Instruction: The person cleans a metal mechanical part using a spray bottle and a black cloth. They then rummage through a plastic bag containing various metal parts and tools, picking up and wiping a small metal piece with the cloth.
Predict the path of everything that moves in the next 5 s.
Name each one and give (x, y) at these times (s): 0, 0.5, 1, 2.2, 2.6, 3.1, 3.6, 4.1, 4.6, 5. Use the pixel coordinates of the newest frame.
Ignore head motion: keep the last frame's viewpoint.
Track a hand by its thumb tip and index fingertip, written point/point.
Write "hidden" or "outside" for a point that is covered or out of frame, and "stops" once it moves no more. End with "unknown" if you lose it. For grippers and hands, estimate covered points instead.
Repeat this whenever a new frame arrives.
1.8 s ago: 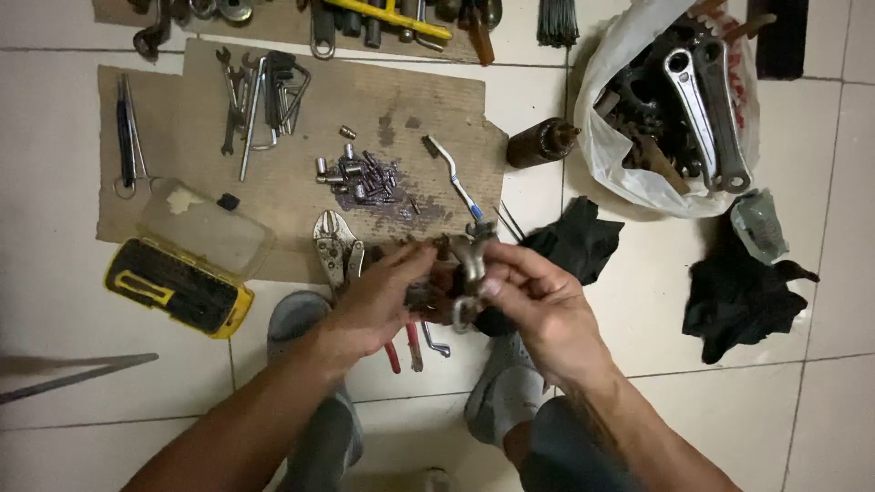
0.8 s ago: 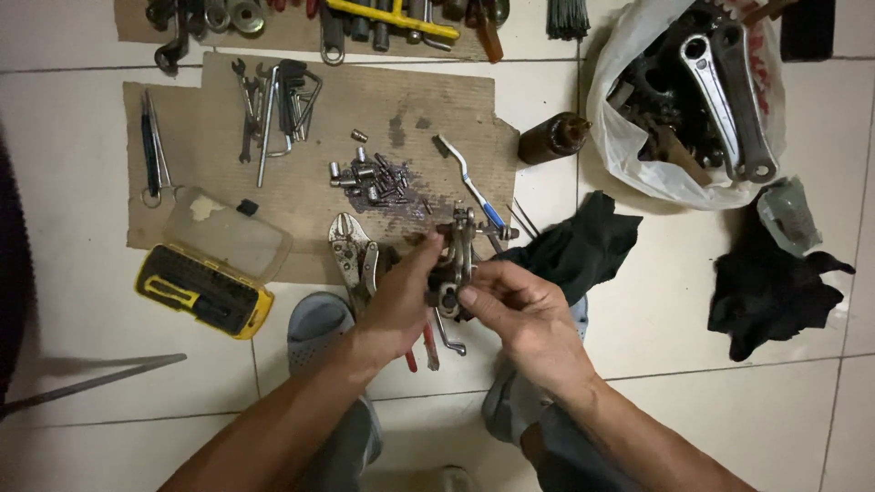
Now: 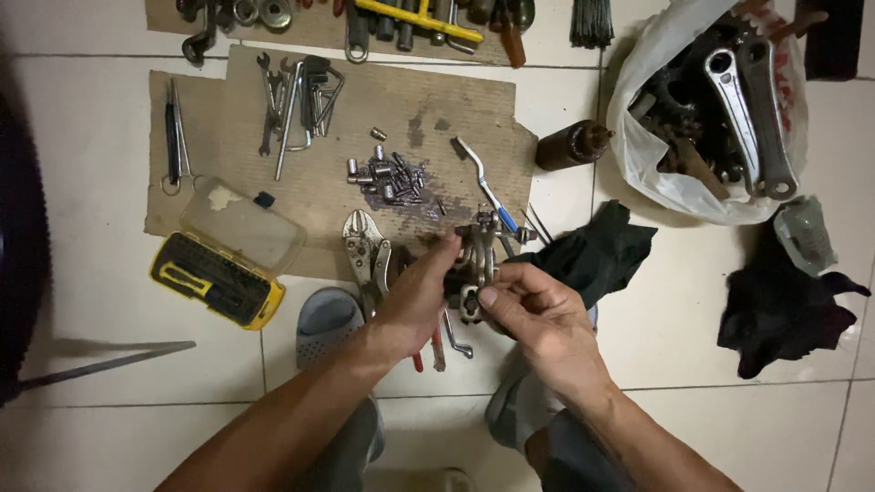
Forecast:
left hand: (465, 225)/(469, 217) (459, 218)/(472, 227) (454, 231)/(481, 249) (444, 230)/(477, 246) (445, 231)/(491, 252) (439, 226)/(499, 242) (459, 309)/(500, 274) (472, 292)/(496, 262) (479, 297)/(485, 280) (498, 291)/(474, 221)
right hand: (484, 293)/(479, 280) (482, 295)/(479, 284) (475, 299)/(470, 285) (481, 303)/(481, 297) (473, 322)/(468, 289) (470, 321)/(464, 291) (450, 331)/(454, 318) (459, 330)/(454, 301) (484, 327)/(479, 299) (485, 312)/(484, 291)

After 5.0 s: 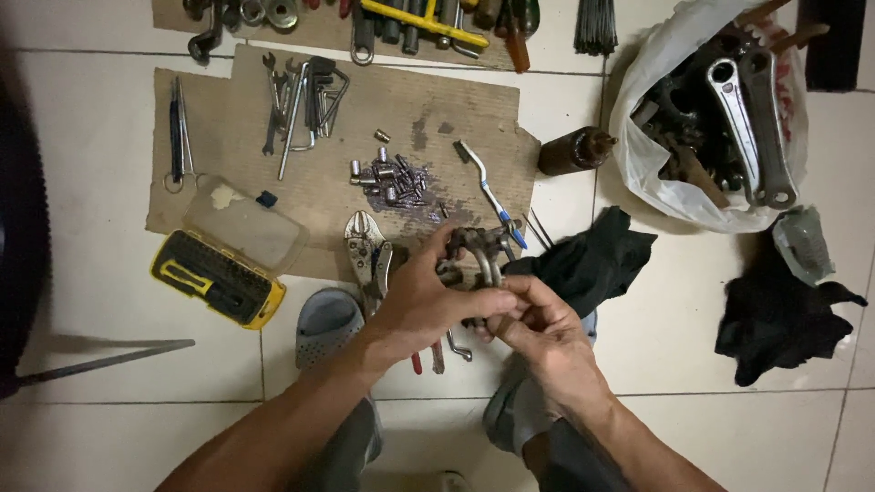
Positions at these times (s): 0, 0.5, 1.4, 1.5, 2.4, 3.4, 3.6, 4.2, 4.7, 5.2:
metal bicycle brake caliper: (480, 262) (485, 254) (500, 254) (497, 253) (500, 256) (500, 249) (498, 255) (426, 239) (446, 243) (200, 96)
left hand: (504, 297)/(479, 226) (499, 264)/(463, 229) (467, 247)/(462, 237) (462, 247)/(457, 234) (464, 245)/(460, 230) (453, 234)/(465, 233) (467, 260)/(468, 241) (380, 235)/(389, 227) (408, 242)/(412, 225) (160, 111)/(151, 93)
right hand: (489, 317)/(489, 296) (518, 311)/(499, 275) (518, 290)/(522, 264) (513, 289)/(516, 259) (507, 296)/(516, 262) (520, 284)/(523, 249) (527, 289)/(529, 259) (486, 303)/(479, 281) (496, 298)/(494, 268) (509, 313)/(508, 299)

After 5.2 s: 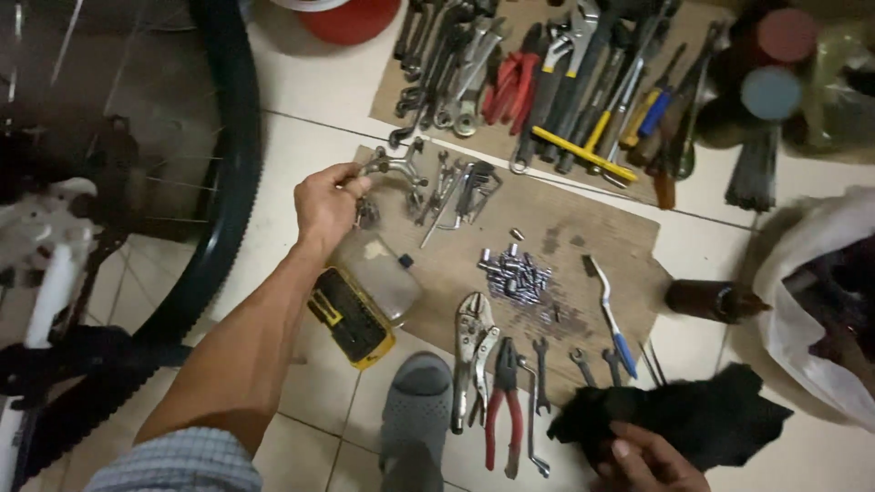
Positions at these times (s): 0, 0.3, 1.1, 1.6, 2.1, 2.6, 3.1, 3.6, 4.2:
metal bicycle brake caliper: (391, 174) (367, 185) (333, 199) (365, 213) (394, 200) stops
left hand: (366, 182)/(364, 168) (341, 189)/(340, 184) (303, 209)/(300, 204) (324, 216)/(328, 199) (358, 202)/(358, 187) (340, 196)/(348, 183) (359, 207)/(351, 212) (357, 213)/(343, 207) (351, 217)/(341, 212)
right hand: (612, 441)/(612, 425) (597, 435)/(596, 421) (568, 422)/(568, 413) (556, 425)/(556, 414) (559, 429)/(559, 420) stops

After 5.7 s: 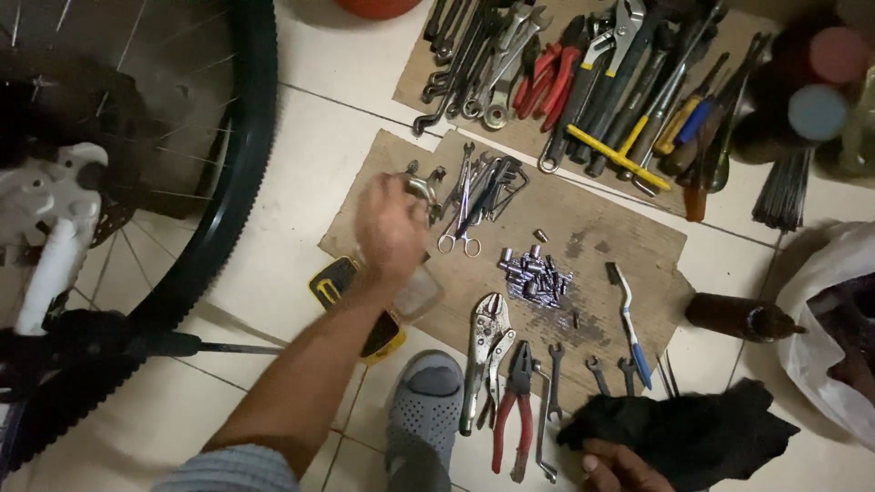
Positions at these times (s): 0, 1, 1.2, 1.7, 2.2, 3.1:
metal bicycle brake caliper: (420, 189) (394, 153) stops
black cloth: (690, 433) (690, 433) (690, 433) (690, 433) (682, 430) (706, 486)
steel forceps and dark tweezers: (468, 205) (468, 205) (468, 205) (474, 198) (484, 192) (526, 227)
left hand: (421, 200)/(409, 181) (360, 165)/(370, 149) (387, 173)/(381, 157) (467, 219)/(452, 222) (479, 220)/(452, 211) (696, 428)/(706, 452)
right hand: (581, 455)/(579, 446) (574, 447)/(574, 440) (573, 447)/(569, 443) (581, 448)/(576, 444) (604, 456)/(627, 429) outside

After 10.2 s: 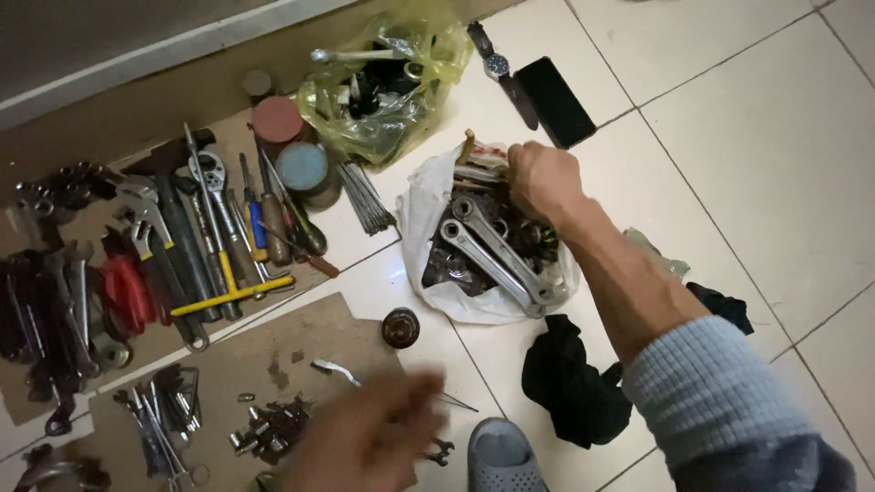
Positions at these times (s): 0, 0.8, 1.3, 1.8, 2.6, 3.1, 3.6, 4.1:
left hand: (437, 414)/(440, 377) (537, 308)/(520, 288) (565, 464)/(563, 420) (561, 480)/(553, 448) (546, 394)/(519, 354) (521, 353)/(501, 314) (509, 348)/(514, 347) (511, 344)/(516, 350)
right hand: (521, 167)/(523, 180) (561, 188)/(567, 194) (577, 221)/(594, 200) (523, 241)/(526, 247) (534, 286)/(544, 289) (527, 315)/(534, 285) (530, 315)/(542, 281) (517, 297)/(523, 247)

